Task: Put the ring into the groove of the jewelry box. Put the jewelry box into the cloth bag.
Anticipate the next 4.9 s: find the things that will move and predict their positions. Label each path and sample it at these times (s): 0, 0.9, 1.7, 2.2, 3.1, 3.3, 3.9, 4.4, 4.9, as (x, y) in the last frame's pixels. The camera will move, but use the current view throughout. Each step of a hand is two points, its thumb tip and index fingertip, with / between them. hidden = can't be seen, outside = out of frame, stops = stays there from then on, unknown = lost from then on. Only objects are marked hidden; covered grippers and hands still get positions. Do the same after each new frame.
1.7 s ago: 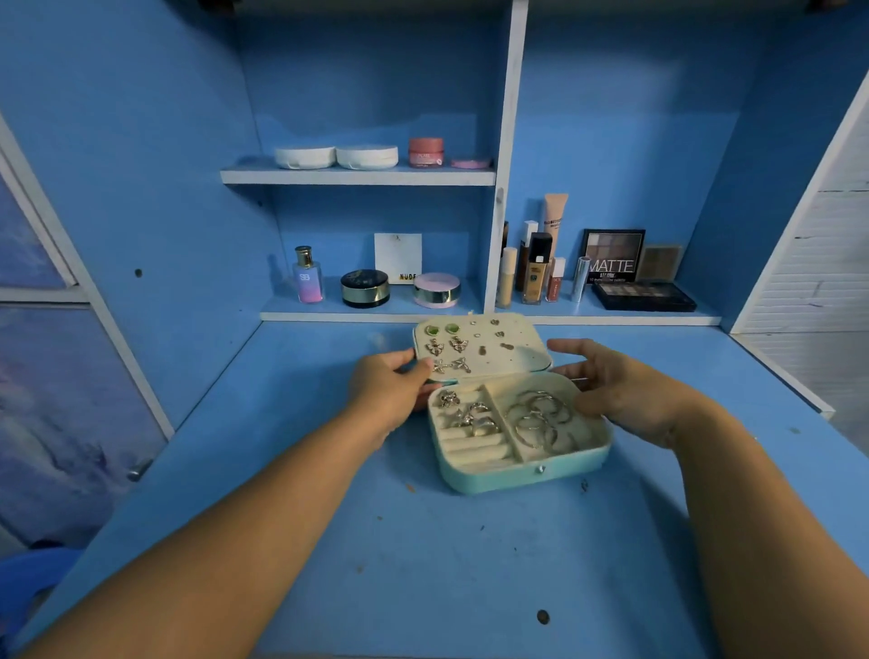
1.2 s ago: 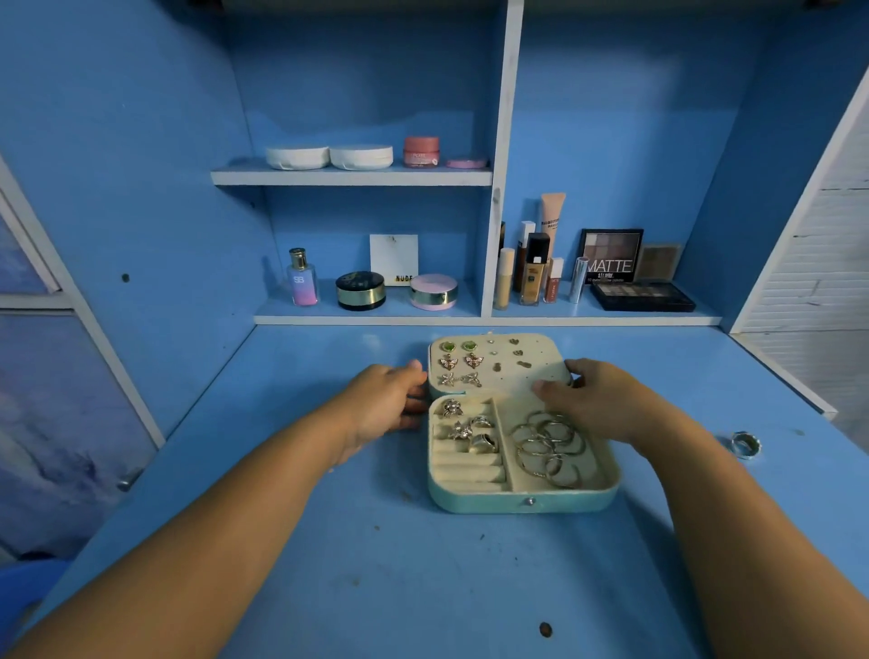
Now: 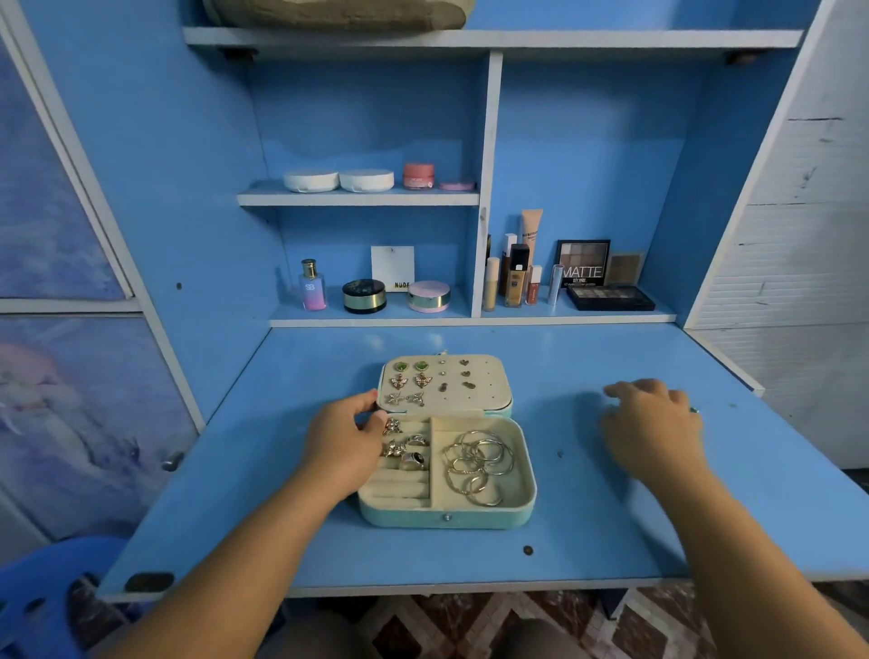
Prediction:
mint green jewelry box: (447, 446) (466, 426) (466, 426) (466, 426) (466, 426) (466, 426) (466, 426) (468, 424) (472, 440)
silver ring with dark stone: (694, 410) (563, 410) (499, 457) (507, 454) hidden hidden (409, 461) stops
left hand: (379, 408)/(378, 387) (374, 395)/(370, 371) (371, 426)/(369, 402) (532, 460)/(530, 429) (421, 454)/(419, 448) (423, 454)/(412, 455) (420, 417)/(422, 428) (402, 384)/(397, 376) (386, 410)/(400, 377)
right hand: (611, 408)/(609, 385) (560, 406)/(554, 397) (499, 435)/(487, 429) (553, 440)/(543, 413) (553, 444)/(545, 420) (554, 446)/(546, 421) (552, 439)/(541, 422) (513, 381)/(502, 385) (535, 411)/(525, 385)

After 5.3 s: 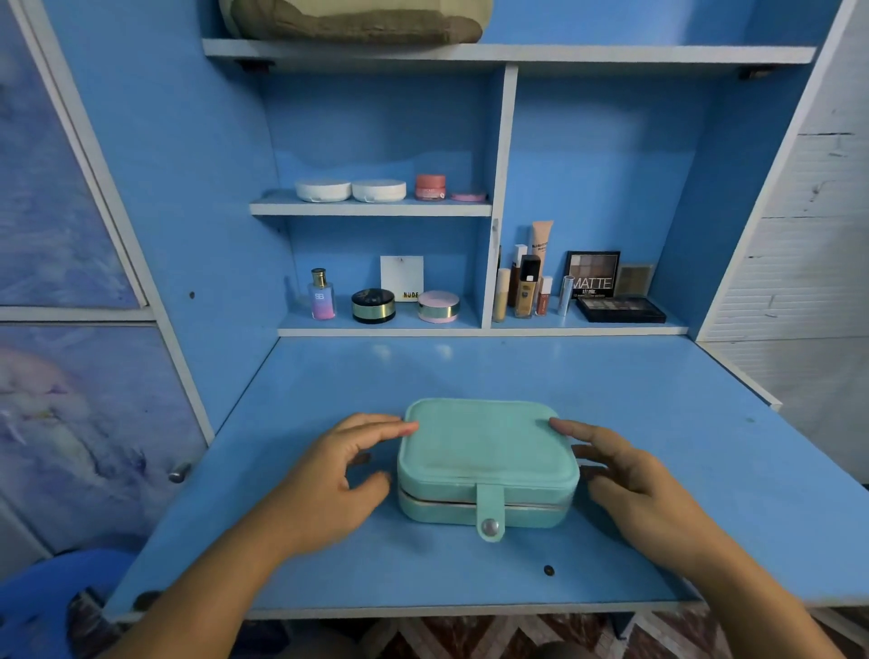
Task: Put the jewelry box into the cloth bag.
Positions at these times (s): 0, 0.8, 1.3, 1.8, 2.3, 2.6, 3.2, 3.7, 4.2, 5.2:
mint green jewelry box: (487, 462) (483, 460) (484, 460) (478, 386) (476, 408) (480, 418) stops
beige cloth tote bag: (356, 19) (356, 19) (356, 19) (356, 19) (356, 19) (356, 19) (356, 19) outside outside (432, 283)
left hand: (387, 472)/(424, 429) (453, 525)/(445, 454) (450, 523)/(445, 454) (450, 424)/(444, 357) (451, 442)/(440, 369) (448, 415)/(436, 350) (310, 32)/outside (293, 13)/outside (327, 95)/outside (345, 259)/(311, 185)
right hand: (586, 479)/(546, 429) (488, 535)/(508, 458) (498, 531)/(512, 452) (511, 409)/(513, 346) (505, 435)/(509, 368) (499, 406)/(500, 358) (459, 50)/(485, 2) (437, 12)/outside (528, 85)/outside (509, 397)/(536, 316)

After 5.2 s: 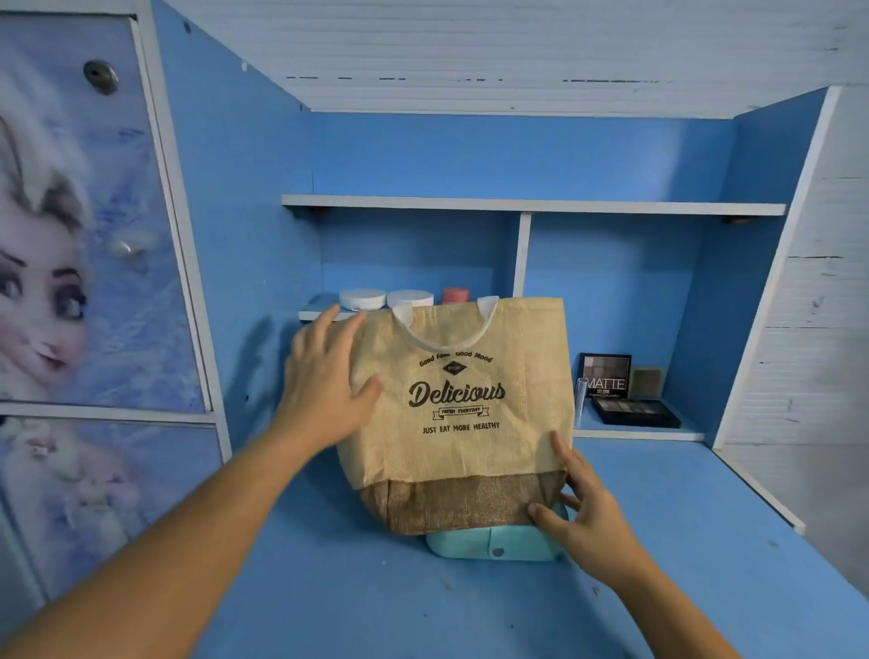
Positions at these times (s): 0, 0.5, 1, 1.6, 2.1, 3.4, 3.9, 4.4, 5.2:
mint green jewelry box: (496, 541) (496, 541) (524, 563) (617, 515) (550, 425) (473, 504) (468, 499) (458, 494) (474, 483)
beige cloth tote bag: (459, 412) (430, 401) (409, 396) (437, 447) (426, 487) (480, 482) (471, 479) (463, 478) (474, 479)
left hand: (382, 374)/(358, 311) (350, 327)/(357, 312) (333, 316)/(340, 303) (382, 401)/(387, 391) (411, 504)/(425, 486) (431, 428)/(446, 413) (429, 422)/(445, 406) (421, 428)/(437, 419) (433, 433)/(453, 422)
right hand: (526, 508)/(550, 430) (531, 552)/(548, 439) (570, 616)/(549, 494) (685, 630)/(642, 476) (614, 507)/(591, 385) (507, 532)/(526, 482) (491, 547)/(519, 486) (466, 536)/(474, 470) (470, 526)/(462, 472)

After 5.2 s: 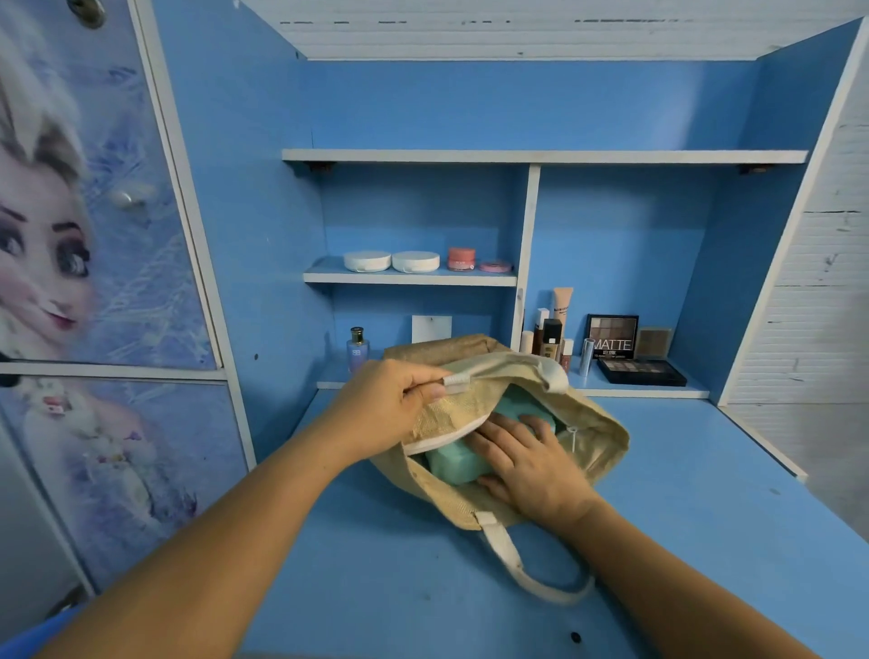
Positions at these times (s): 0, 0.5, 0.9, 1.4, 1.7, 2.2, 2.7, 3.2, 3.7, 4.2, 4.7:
mint green jewelry box: (482, 438) (493, 438) (478, 423) (473, 416) (470, 416) (475, 470) (474, 439) (478, 438) hidden hidden hidden
beige cloth tote bag: (486, 424) (490, 429) (481, 431) (480, 430) (468, 430) (464, 435) (461, 426) (461, 431) (453, 432) (492, 447) (562, 419)
left hand: (443, 386)/(463, 375) (452, 397)/(474, 386) (414, 364)/(428, 348) (416, 364)/(430, 348) (406, 367)/(419, 348) (388, 374)/(406, 372) (553, 479)/(542, 473) (561, 472)/(551, 480) (533, 450)/(535, 464) (380, 452)/(378, 463) (458, 415)/(448, 346)
right hand: (479, 477)/(471, 427) (479, 452)/(496, 408) (513, 454)/(520, 444) (506, 474)/(504, 450) (582, 449)/(554, 423) (612, 456)/(560, 444) (576, 482)/(566, 410) (580, 490)/(568, 417) (562, 493)/(558, 466) (622, 488)/(615, 469) (716, 386)/(704, 371)

